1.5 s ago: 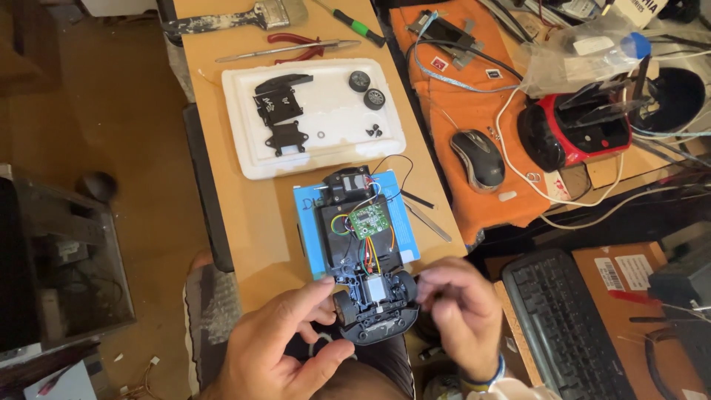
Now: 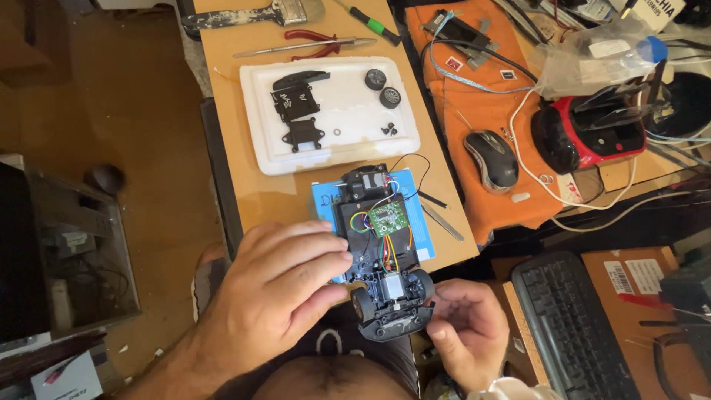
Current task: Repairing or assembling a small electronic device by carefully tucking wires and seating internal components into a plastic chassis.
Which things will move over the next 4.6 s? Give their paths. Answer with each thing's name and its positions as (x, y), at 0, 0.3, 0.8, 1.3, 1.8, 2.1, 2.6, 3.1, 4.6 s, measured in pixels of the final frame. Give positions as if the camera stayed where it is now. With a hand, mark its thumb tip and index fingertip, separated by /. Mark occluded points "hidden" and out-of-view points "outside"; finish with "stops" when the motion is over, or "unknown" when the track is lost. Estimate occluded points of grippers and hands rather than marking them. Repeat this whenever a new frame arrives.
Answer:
left hand: (348, 291)/(346, 264) (353, 296)/(364, 270) (361, 299)/(364, 263) (359, 301)/(363, 266) (363, 294)/(365, 267) (365, 293)/(368, 266) (358, 310)/(371, 288) (377, 346)/(372, 282) (378, 328)/(369, 283)
right hand: (433, 329)/(442, 294) (440, 326)/(420, 306) (435, 316)/(417, 320) (432, 308)/(423, 321) (432, 306)/(422, 320) (432, 307)/(424, 320) (448, 297)/(427, 289) (427, 278)/(413, 289) (435, 282)/(418, 291)

